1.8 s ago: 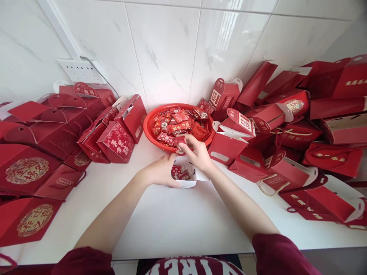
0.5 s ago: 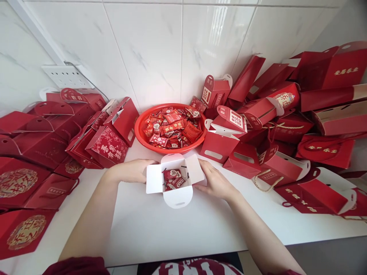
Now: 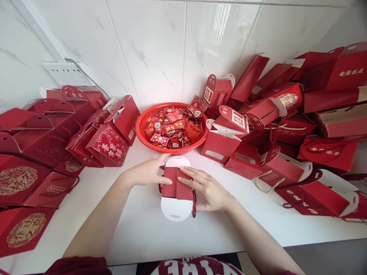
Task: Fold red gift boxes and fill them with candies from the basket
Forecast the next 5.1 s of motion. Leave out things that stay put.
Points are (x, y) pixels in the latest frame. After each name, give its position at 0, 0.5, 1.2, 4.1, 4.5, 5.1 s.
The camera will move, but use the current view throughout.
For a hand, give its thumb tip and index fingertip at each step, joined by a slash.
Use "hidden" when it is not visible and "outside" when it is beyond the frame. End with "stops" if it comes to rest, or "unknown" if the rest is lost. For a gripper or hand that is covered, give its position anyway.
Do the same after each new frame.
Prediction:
red gift box with double-happiness label: (177, 186) (183, 177) (185, 174) (34, 101) stops
red gift box with red cord: (318, 196) (318, 196) (318, 196) (315, 193) (301, 212) (181, 186)
left hand: (172, 182)/(177, 157) (174, 171)/(178, 164) (191, 185)/(190, 162) unknown
right hand: (189, 210)/(180, 177) (191, 182)/(192, 161) (190, 179)/(189, 159) (312, 190)/(327, 183) (314, 217)/(308, 213) (194, 206)/(190, 202)

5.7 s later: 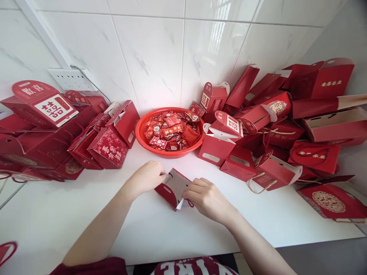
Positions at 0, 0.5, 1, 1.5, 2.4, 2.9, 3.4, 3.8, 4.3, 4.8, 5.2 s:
red gift box with red cord: (174, 189) (180, 191) (183, 191) (177, 182) (177, 173) stops
long red candy packet: hidden hidden hidden hidden hidden hidden (173, 137) (175, 152) (180, 178) stops
left hand: (168, 176)/(157, 183) (171, 182)/(166, 184) (174, 183)/(181, 179) (168, 188)/(171, 163) (175, 190)/(167, 160) (175, 192)/(170, 163) stops
right hand: (191, 193)/(183, 200) (191, 177)/(185, 171) (182, 188)/(179, 180) (179, 198)/(181, 161) (201, 177)/(193, 169) (178, 141)/(174, 138) (172, 135)/(178, 139) (175, 143)/(176, 151) (181, 137)/(173, 138) (178, 149)/(172, 142) (172, 143)/(170, 138)

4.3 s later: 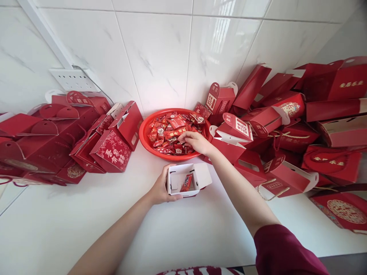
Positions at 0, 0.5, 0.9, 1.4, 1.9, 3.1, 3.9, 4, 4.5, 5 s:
red and white date candy packet: hidden hidden hidden hidden (182, 142) (183, 135) (190, 147) (185, 163) (187, 184) (187, 184)
right hand: (187, 139)/(179, 140) (184, 152)/(177, 144) (178, 146)/(175, 141) (180, 143)/(179, 135) (180, 137)/(179, 134) (179, 138)/(181, 136) (188, 151)/(187, 152) (190, 160)/(188, 160) (181, 151)/(182, 157) (180, 150)/(173, 151)

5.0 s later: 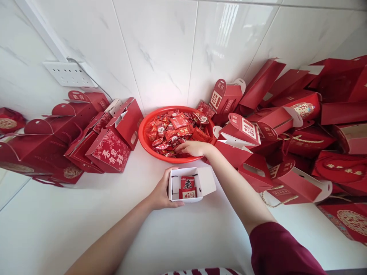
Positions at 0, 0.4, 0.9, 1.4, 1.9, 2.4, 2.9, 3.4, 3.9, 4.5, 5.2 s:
red gift box with red cord: (186, 185) (186, 184) (186, 184) (186, 185) (186, 185) (186, 185) (186, 186) (187, 191) (189, 197) (188, 192) (196, 198)
small red and gold candy: hidden hidden hidden hidden hidden (180, 153) (188, 172) (182, 201) (182, 201) hidden hidden
left hand: (184, 206)/(178, 170) (184, 206)/(179, 170) (184, 206)/(179, 170) (184, 206)/(179, 170) (183, 206)/(179, 170) (183, 207)/(179, 170) (183, 205)/(180, 169) (168, 198)/(173, 164) (167, 190)/(179, 173) (180, 188)/(181, 168) (203, 217)/(199, 187)
right hand: (182, 152)/(174, 153) (184, 151)/(174, 148) (182, 160)/(179, 164) (182, 152)/(183, 155) (179, 158)/(181, 163) (181, 153)/(174, 151) (188, 166)/(177, 165) (213, 164)/(204, 163) (203, 221)/(197, 183) (201, 194)/(197, 172) (204, 195)/(198, 177)

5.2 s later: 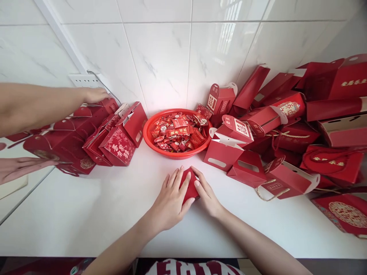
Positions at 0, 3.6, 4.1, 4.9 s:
red gift box with gold emblem and tan rope: (345, 214) (345, 214) (358, 207) (246, 201)
right hand: (196, 182)/(192, 168) (286, 183)/(278, 177) outside (274, 170)/(272, 168)

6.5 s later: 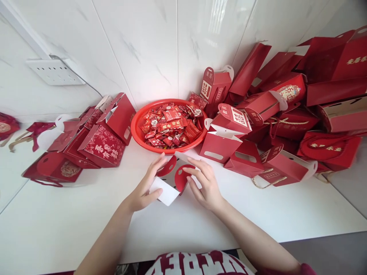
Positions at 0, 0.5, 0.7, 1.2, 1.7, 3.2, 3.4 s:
red gift box with gold emblem and tan rope: (171, 177) (180, 189) (179, 187) (177, 184) (176, 182) (178, 173) (177, 172)
left hand: (165, 188)/(165, 159) (182, 213)/(175, 164) (182, 210)/(175, 163) (178, 203)/(170, 159) (179, 204)/(168, 164) (181, 186)/(174, 157) (181, 185)/(173, 157)
right hand: (191, 178)/(184, 170) (188, 172)/(185, 177) (189, 177)/(184, 175) (196, 183)/(188, 176) (187, 203)/(187, 180) (183, 188)/(189, 151) (206, 172)/(190, 156)

